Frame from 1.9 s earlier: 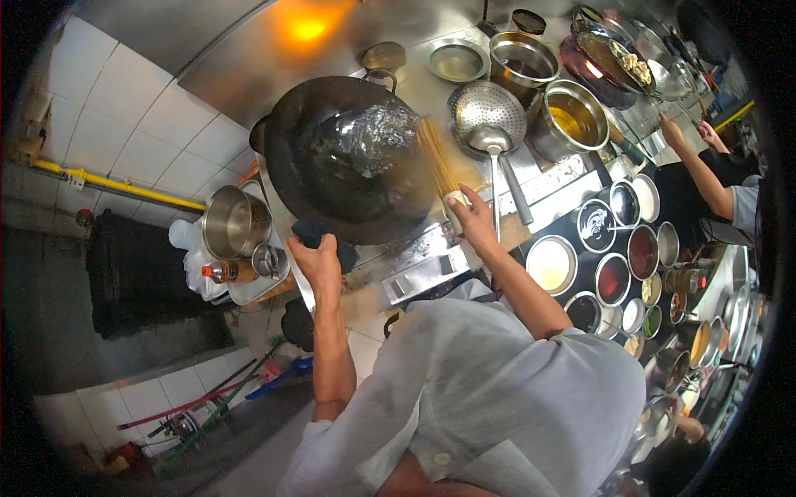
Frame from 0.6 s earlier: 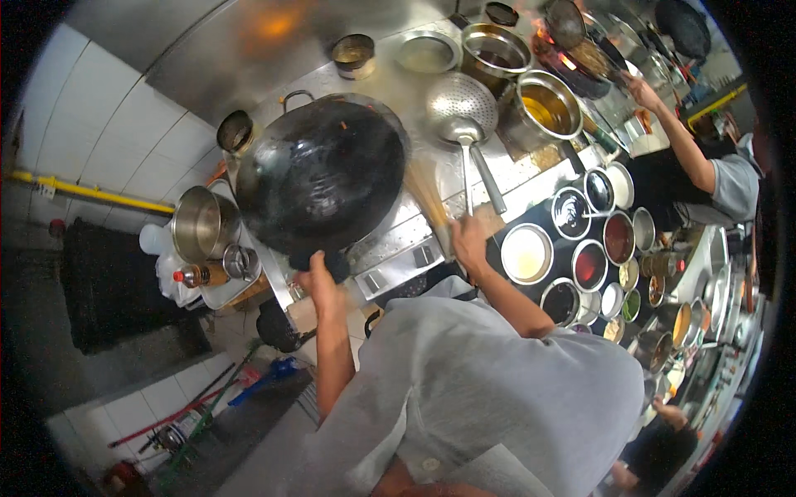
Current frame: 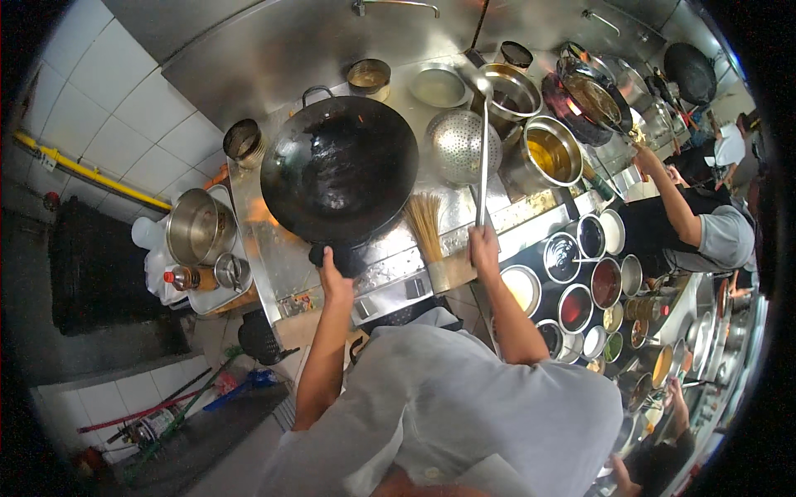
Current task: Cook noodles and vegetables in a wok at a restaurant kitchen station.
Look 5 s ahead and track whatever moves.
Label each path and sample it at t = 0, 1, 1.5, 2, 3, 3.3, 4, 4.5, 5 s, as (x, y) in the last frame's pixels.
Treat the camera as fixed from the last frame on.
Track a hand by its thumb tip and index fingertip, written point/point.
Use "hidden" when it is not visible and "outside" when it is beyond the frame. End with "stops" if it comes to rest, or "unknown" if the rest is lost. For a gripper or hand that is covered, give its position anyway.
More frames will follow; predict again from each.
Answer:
bamboo wok brush: (429, 239) (429, 239) (429, 239) (429, 239) (429, 236) (443, 205) (355, 202) (370, 198) (359, 219)
long-handled steel ladle: (484, 155) (466, 109) (468, 112) (422, 198) (463, 220) stops
dark cloth: (338, 258) (318, 338) (327, 336) (330, 316) (335, 326) (324, 335) (323, 370) (312, 360) (356, 262)
left hand: (331, 250)/(330, 248) (320, 339)/(316, 322) (322, 333)/(330, 325) (330, 312)/(338, 305) (336, 320)/(340, 314) (325, 329)/(326, 321) (319, 363)/(324, 357) (308, 354)/(310, 345) (330, 245)/(354, 245)
right hand: (471, 226)/(474, 234) (467, 133)/(467, 138) (489, 123)/(495, 126) (504, 260)/(486, 255) (436, 275)/(451, 247) (455, 264)/(463, 224) (379, 201)/(379, 196) (390, 201)/(381, 190) (391, 214)/(388, 204)

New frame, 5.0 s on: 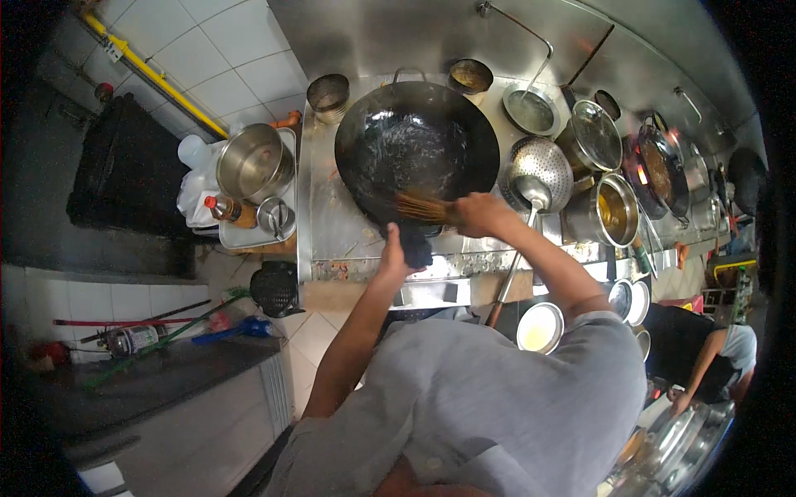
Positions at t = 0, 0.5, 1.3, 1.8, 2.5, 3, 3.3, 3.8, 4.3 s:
large black wok: (417, 154) (410, 152) (435, 155) (451, 162) (421, 164) (425, 155) (433, 155) stops
bamboo wok brush: (433, 209) (396, 179) (486, 176) (470, 228) (484, 250) stops
long-handled steel ladle: (521, 248) (521, 248) (521, 248) (521, 248) (526, 242) (540, 254) (593, 283) (616, 279) (619, 282)
dark cloth: (412, 247) (408, 235) (378, 216) (378, 229) (381, 227) (377, 242) (344, 279) stops
left hand: (393, 222)/(413, 230) (406, 223)/(393, 216) (392, 222)/(361, 200) (388, 234)/(357, 212) (392, 225)/(369, 226) (379, 228)/(370, 228) (350, 278)/(332, 261) (386, 255)/(373, 234) (418, 229)/(415, 221)
right hand: (464, 215)/(463, 204) (423, 203)/(421, 181) (477, 216)/(498, 194) (478, 279)/(485, 238) (485, 295)/(504, 293) (492, 320)/(492, 321) (534, 330)/(551, 315) (581, 314)/(588, 300) (581, 343)/(591, 322)

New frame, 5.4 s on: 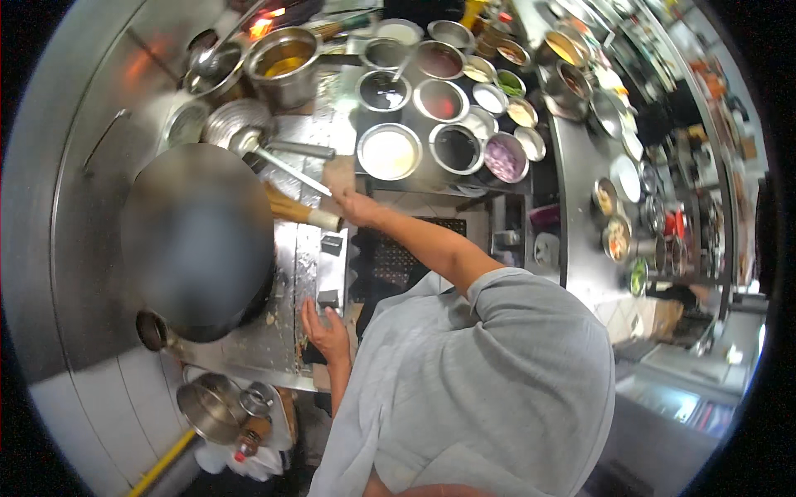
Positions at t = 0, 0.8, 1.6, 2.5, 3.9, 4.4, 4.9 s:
shallow steel bowl: (617, 239) (617, 239) (617, 239) hidden (624, 229) (404, 248) (182, 286)
handful of chopped red onion: hidden hidden (505, 174) (210, 262) (210, 262) (210, 262) hidden
chopped cabbage and carrots: (617, 240) (617, 240) (617, 240) hidden (585, 235) (359, 247) (202, 263)
left hand: (327, 310)/(310, 299) (398, 260)/(391, 248) (400, 266)/(392, 256) (344, 331)/(334, 327) (540, 231)/(538, 218) (335, 281)/(336, 293) (180, 282)/(178, 281)
right hand: (347, 208)/(335, 191) (478, 165)/(481, 156) (512, 154)/(505, 149) (188, 228)/(183, 225) (583, 257)/(576, 253) (444, 241)/(430, 228) (367, 215)/(373, 196)

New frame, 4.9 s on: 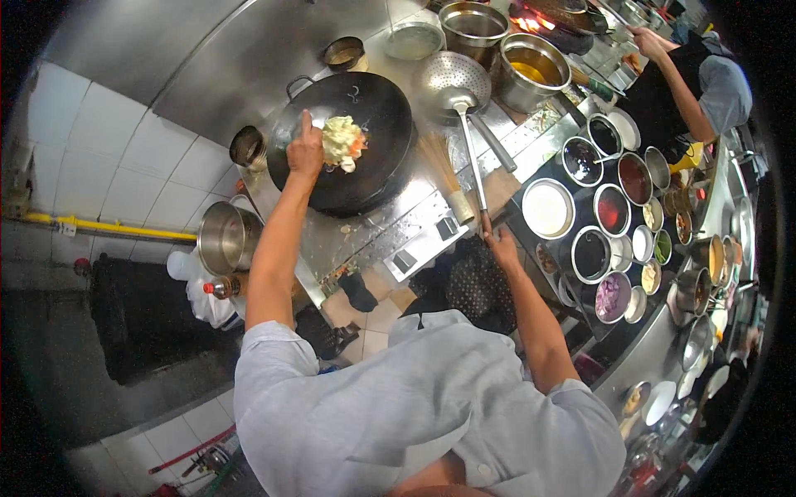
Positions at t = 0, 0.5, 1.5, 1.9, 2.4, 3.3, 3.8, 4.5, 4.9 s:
long-handled steel ladle: (471, 155) (492, 152) (659, 356) (643, 312) (646, 299) (385, 150) (411, 164) (410, 146) (401, 127)
dark cloth: (357, 291) (357, 291) (357, 291) (357, 291) (346, 284) (370, 213) (392, 210) (388, 210) (378, 206)
shallow steel bowl: (318, 142) (286, 144) (640, 450) (640, 450) (640, 450) hidden hidden hidden hidden
left hand: (312, 138)/(311, 135) (271, 153)/(268, 148) (587, 392)/(590, 382) (531, 330)/(530, 325) (347, 277)/(318, 280) (344, 196)/(367, 194) (384, 199)/(388, 197) (386, 202)/(391, 199) (370, 195)/(375, 194)
right hand: (486, 233)/(502, 225) (497, 229)/(504, 229) (583, 394)/(601, 367) (592, 346)/(605, 317) (606, 340)/(609, 313) (441, 207)/(434, 174) (518, 189)/(482, 162) (502, 170)/(467, 143) (492, 175)/(465, 142)

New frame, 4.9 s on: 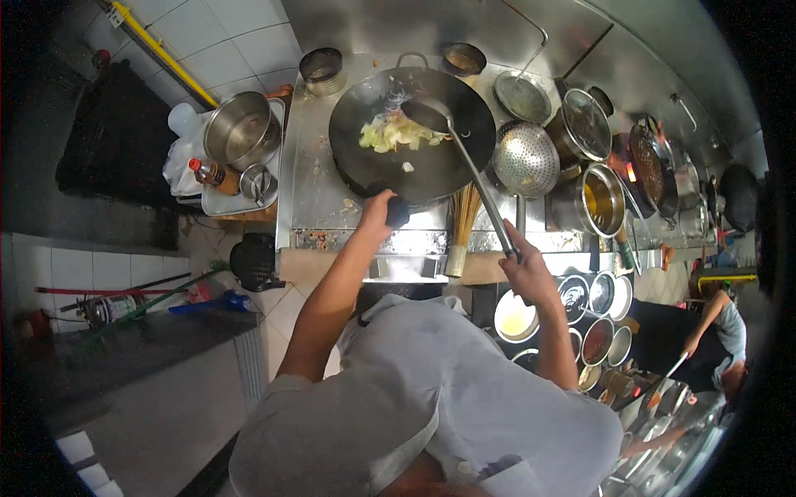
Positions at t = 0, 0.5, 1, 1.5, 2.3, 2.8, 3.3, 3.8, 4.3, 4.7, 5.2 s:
large black wok: (412, 134) (408, 132) (408, 132) (409, 165) (408, 130) stops
long-handled steel ladle: (470, 170) (454, 149) (435, 170) (466, 178) (469, 175) (532, 118) (534, 117) stops
dark cloth: (393, 209) (398, 206) (395, 207) (401, 266) (398, 207) (338, 254) (330, 263) stops
chopped cabbage and carrots: (400, 132) (396, 130) (403, 138) (418, 96) (405, 130) stops
left hand: (393, 194)/(397, 197) (398, 191)/(405, 193) (399, 192)/(401, 192) (404, 247)/(405, 241) (398, 190)/(401, 192) (341, 244)/(327, 238) (339, 262)/(315, 259) (306, 314)/(306, 320) (334, 341)/(326, 340) stops
right hand: (506, 263)/(506, 220) (459, 213)/(465, 182) (492, 239)/(479, 202) (511, 263)/(507, 222) (473, 262)/(483, 234) (539, 130)/(547, 140) (546, 127)/(540, 127) (544, 127)/(531, 121) (545, 126)/(532, 120) (548, 128)/(535, 122) (549, 127)/(539, 122)

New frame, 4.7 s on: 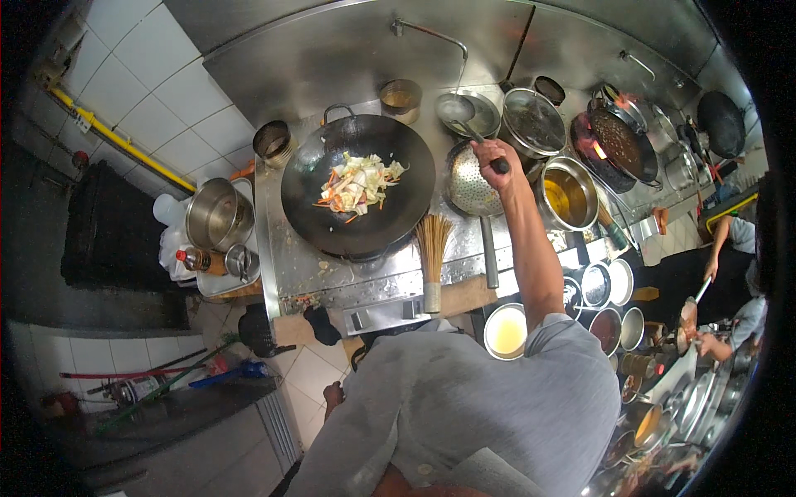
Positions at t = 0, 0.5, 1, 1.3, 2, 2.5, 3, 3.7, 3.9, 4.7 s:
long-handled steel ladle: (475, 133) (472, 132) (472, 132) (472, 132) (473, 132) (472, 130) (473, 129) (441, 149) (422, 171) (464, 130)
right hand: (486, 140)/(472, 139) (486, 139)/(475, 138) (485, 138)/(474, 137) (485, 138)/(475, 137) (486, 137)/(475, 137) (487, 136)/(475, 136) (491, 136)/(476, 136) (481, 175)/(462, 174) (463, 205)/(446, 203) (481, 142)/(468, 142)

